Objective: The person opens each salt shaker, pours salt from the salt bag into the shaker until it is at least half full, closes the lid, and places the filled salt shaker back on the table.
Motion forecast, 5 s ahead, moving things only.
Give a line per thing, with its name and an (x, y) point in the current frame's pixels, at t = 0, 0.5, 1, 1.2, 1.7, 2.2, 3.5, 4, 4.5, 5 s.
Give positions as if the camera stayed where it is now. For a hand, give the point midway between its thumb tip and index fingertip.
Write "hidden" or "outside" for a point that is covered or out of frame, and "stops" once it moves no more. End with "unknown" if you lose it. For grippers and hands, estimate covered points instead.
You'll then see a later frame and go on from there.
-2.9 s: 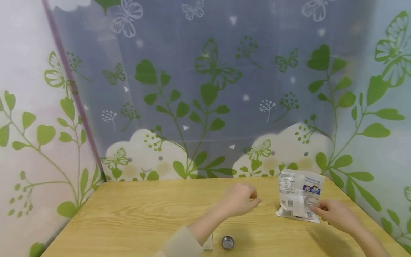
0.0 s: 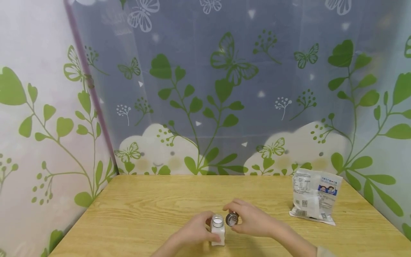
perforated metal shaker lid: (232, 219) (225, 216) (220, 217) (218, 218) (217, 219) stops
right hand: (227, 214) (220, 213) (216, 214) (214, 215) (213, 216) (214, 214) (215, 216) (214, 214) (214, 215) (214, 218)

